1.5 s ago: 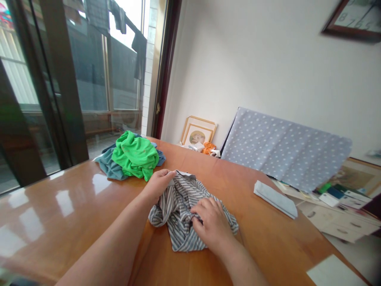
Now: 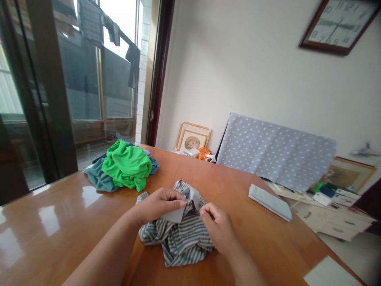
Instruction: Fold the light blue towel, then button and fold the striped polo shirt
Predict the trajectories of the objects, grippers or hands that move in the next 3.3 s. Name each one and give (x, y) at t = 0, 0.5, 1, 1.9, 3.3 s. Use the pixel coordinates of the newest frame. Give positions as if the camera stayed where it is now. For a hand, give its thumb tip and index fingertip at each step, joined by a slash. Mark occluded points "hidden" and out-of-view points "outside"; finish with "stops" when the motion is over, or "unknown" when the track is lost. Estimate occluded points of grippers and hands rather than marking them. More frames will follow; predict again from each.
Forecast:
striped polo shirt: (182, 230) (182, 228) (182, 227) (184, 225) (193, 227)
left hand: (186, 203)/(185, 208) (176, 194)/(167, 200) (174, 189)/(173, 190) (178, 192)/(177, 192) (181, 198)/(178, 201)
right hand: (203, 214)/(202, 220) (209, 202)/(207, 209) (210, 201)/(208, 204) (211, 202)/(207, 206) (224, 201)/(226, 205)

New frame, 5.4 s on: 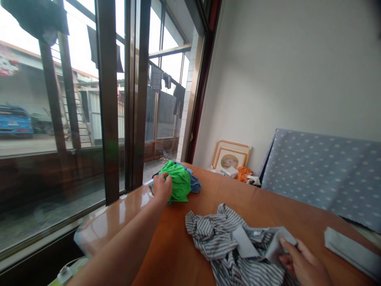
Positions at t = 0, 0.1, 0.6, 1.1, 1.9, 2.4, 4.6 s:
striped polo shirt: (235, 246) (237, 250) (243, 258) (247, 258) (240, 249) (237, 260) outside
left hand: (167, 179)/(167, 175) (167, 184)/(167, 181) (204, 210)/(206, 208) (214, 213)/(215, 216) (197, 196)/(198, 202) (210, 242)/(205, 240) outside
right hand: (280, 242)/(281, 244) (280, 241)/(281, 243) (286, 240)/(286, 242) (305, 240)/(306, 245) (294, 234)/(289, 235) (302, 280)/(299, 281) unknown

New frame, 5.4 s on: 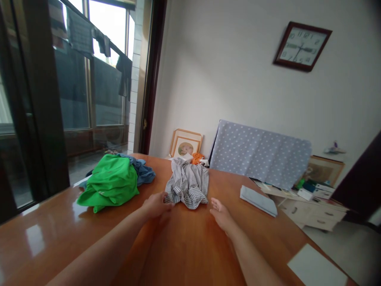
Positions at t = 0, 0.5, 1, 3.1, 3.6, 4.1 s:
striped polo shirt: (188, 183) (187, 180) (192, 195) (197, 229) (200, 151) (198, 174)
left hand: (174, 206)/(171, 199) (158, 187)/(159, 188) unknown
right hand: (210, 209)/(210, 198) (214, 194)/(213, 195) (249, 195)/(252, 197) (308, 263)/(290, 243) (263, 134)/(264, 128) (277, 194)/(277, 187)

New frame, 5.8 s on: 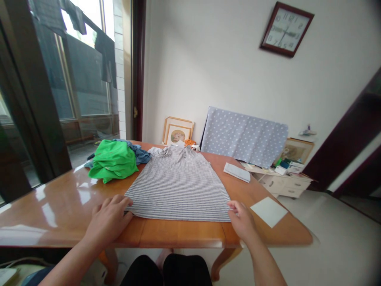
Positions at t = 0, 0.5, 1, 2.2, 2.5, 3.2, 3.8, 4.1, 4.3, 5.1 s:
striped polo shirt: (180, 187) (182, 185) (183, 185) (182, 169) (180, 177) (180, 185) stops
left hand: (130, 211)/(133, 206) (141, 202)/(140, 204) (140, 195)/(138, 199) (122, 173)/(121, 173) (118, 184)/(118, 185) (113, 208)/(116, 209) (128, 204)/(129, 205) (126, 202)/(127, 202) (124, 208)/(126, 206) (118, 209)/(119, 211)
right hand: (231, 211)/(227, 206) (190, 219)/(190, 210) (187, 215)/(191, 203) (237, 186)/(236, 182) (236, 196)/(236, 195) (236, 214)/(234, 211) (232, 214)/(230, 214) (236, 211)/(233, 210) (235, 216)/(232, 213) (241, 222)/(237, 218)

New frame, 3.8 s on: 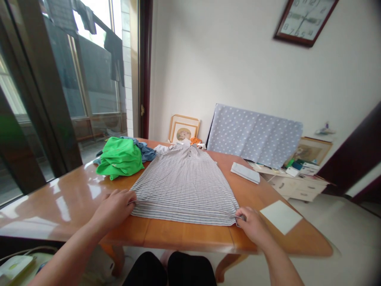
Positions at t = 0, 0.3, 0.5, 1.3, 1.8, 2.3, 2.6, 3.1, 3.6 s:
left hand: (133, 201)/(134, 202) (131, 199)/(132, 199) (129, 205)/(131, 203) (124, 205)/(124, 208) (152, 206)/(151, 208) (157, 211)/(152, 214) (157, 209)/(152, 214) (149, 205)/(146, 209) (117, 195)/(119, 196)
right hand: (240, 217)/(237, 217) (244, 214)/(241, 212) (243, 219)/(240, 215) (250, 225)/(245, 221) (226, 215)/(223, 216) (223, 217)/(222, 221) (237, 218)/(237, 223) (238, 214)/(237, 217) (223, 208)/(223, 208)

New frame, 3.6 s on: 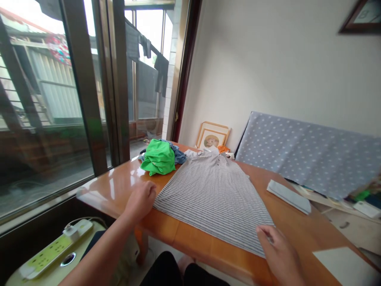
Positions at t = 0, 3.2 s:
striped polo shirt: (212, 196) (210, 186)
left hand: (155, 189)/(156, 190) (189, 179)/(189, 177)

